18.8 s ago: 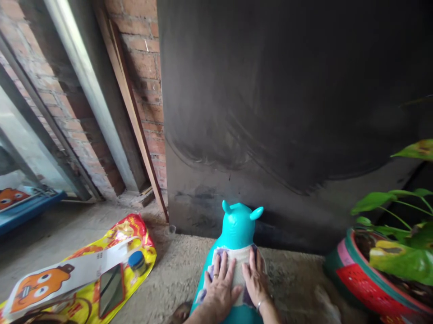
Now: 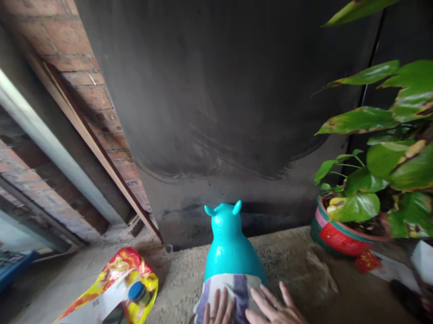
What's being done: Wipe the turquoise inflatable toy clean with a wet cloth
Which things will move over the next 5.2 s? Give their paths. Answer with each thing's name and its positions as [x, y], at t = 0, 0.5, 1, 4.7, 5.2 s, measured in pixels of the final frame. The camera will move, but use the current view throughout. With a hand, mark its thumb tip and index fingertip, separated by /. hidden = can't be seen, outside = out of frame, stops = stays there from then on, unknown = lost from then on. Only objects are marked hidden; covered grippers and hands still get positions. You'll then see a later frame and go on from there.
purple and white cloth: hidden [224, 287] [232, 274] [231, 287] [228, 271]
right hand: outside/[241, 311] [281, 303]/[269, 276] [284, 301]/[271, 274] unknown

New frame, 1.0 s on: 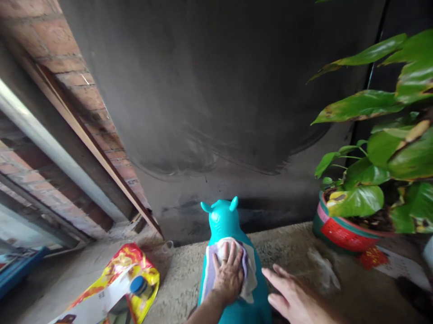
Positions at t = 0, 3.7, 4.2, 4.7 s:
purple and white cloth: [229, 269] [227, 281] [224, 266] [224, 275]
left hand: [236, 272]/[241, 251] [235, 284]/[224, 262] [230, 264]/[219, 247] [233, 269]/[223, 250]

